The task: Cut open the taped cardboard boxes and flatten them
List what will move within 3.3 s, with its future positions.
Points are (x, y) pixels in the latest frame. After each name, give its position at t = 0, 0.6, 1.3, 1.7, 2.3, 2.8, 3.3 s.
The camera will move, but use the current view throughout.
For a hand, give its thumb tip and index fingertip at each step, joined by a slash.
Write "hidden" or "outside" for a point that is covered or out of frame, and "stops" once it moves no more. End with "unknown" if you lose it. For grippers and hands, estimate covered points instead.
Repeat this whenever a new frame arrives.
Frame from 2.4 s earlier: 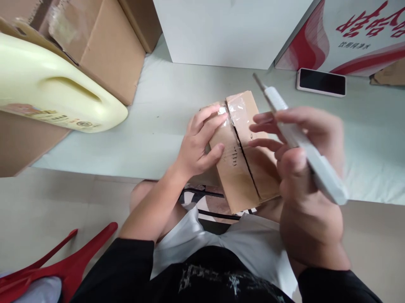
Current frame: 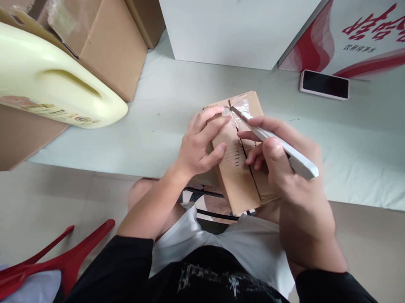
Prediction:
white utility knife: (276, 144) (279, 142) (283, 140) (285, 144) (298, 150) (319, 163) (341, 126)
right hand: (261, 140)/(244, 127) (262, 138)/(245, 125) (256, 137)/(244, 128) (258, 139)/(244, 131) (272, 141)/(250, 142) (287, 153)/(263, 157) (334, 125)/(326, 120)

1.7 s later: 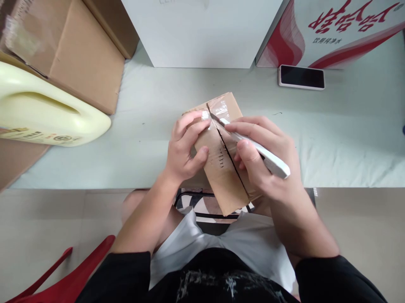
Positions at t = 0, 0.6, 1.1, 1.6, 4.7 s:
small taped cardboard box: (225, 154) (226, 154) (228, 154) (227, 155) (217, 110)
white utility knife: (252, 146) (262, 152) (279, 163) (309, 121) (270, 114)
left hand: (207, 151)/(212, 123) (207, 150)/(213, 123) (207, 150)/(211, 123) (201, 151)/(207, 123) (187, 140)/(175, 103)
right hand: (233, 142)/(220, 135) (245, 143)/(228, 145) (261, 153)/(241, 159) (307, 118)/(300, 115) (226, 145)/(233, 141)

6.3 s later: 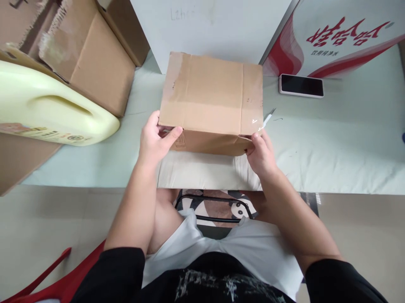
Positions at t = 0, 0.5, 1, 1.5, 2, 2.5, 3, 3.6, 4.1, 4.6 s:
small taped cardboard box: (212, 105) (211, 134) (200, 125) (197, 135) (202, 109) (262, 66) outside outside hidden hidden
small cardboard box with torn flaps: (87, 56) (87, 56) (87, 56) (87, 56) (87, 56) (87, 56) (87, 56) (87, 56) (87, 56) (95, 46)
right hand: (252, 133)/(242, 128) (263, 136)/(251, 129) (265, 128)/(262, 128) (246, 142)/(244, 142) (283, 140)/(254, 137) (294, 137)/(290, 146) outside (366, 96)/(383, 88) (190, 86)/(185, 83) (105, 64)/(100, 73)

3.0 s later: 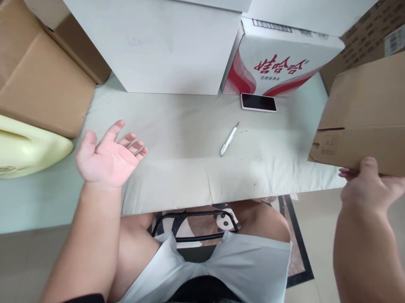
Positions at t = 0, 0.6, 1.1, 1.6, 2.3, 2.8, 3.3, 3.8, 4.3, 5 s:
small taped cardboard box: (364, 118) (343, 49) hidden hidden hidden hidden hidden hidden hidden hidden
small cardboard box with torn flaps: (41, 76) (41, 76) (41, 76) (45, 66) (165, 147) (187, 167) (183, 178) (153, 147) (190, 147) (190, 148)
left hand: (86, 128)/(121, 123) (74, 126)/(116, 127) (62, 131)/(92, 147) (66, 137)/(84, 155) outside/(11, 122) (92, 132)/(89, 100) (150, 153)/(159, 148) unknown
right hand: (354, 150)/(365, 163) (305, 113)/(313, 107) (150, 109)/(146, 106) (48, 88)/(43, 96) (163, 177)/(166, 187) (203, 184)/(217, 177) (206, 227)/(180, 199) (211, 171)/(190, 149) (202, 164)/(194, 137) (222, 144)/(221, 139)

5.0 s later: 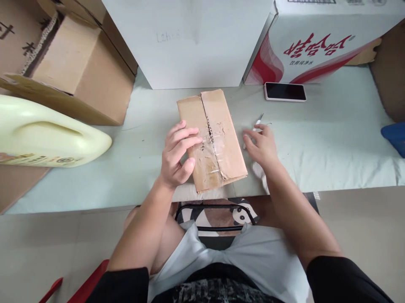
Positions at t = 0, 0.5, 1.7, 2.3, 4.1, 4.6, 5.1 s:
small cardboard box with torn flaps: (212, 141) (209, 141) (207, 145) (203, 147) (199, 145) (196, 128) (193, 116)
white utility knife: (254, 130) (253, 134) (275, 173) (261, 173) hidden (249, 137) hidden
left hand: (193, 159)/(202, 142) (194, 160)/(202, 143) (203, 168)/(216, 145) (204, 167)/(216, 146) (192, 164)/(206, 144) unknown
right hand: (245, 136)/(243, 131) (252, 137)/(253, 117) (233, 147)/(229, 150) (230, 153)/(224, 152) unknown

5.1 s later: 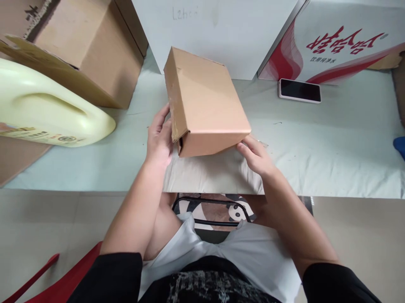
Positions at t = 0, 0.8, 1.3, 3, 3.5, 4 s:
small cardboard box with torn flaps: (206, 104) (219, 109) (220, 109) (211, 141) (228, 176) (229, 163)
left hand: (171, 123)/(175, 104) (183, 127)/(185, 113) (198, 148)/(163, 98) unknown
right hand: (236, 143)/(224, 138) (239, 144)/(238, 133) (254, 132)/(258, 131) (274, 136)/(270, 126) unknown

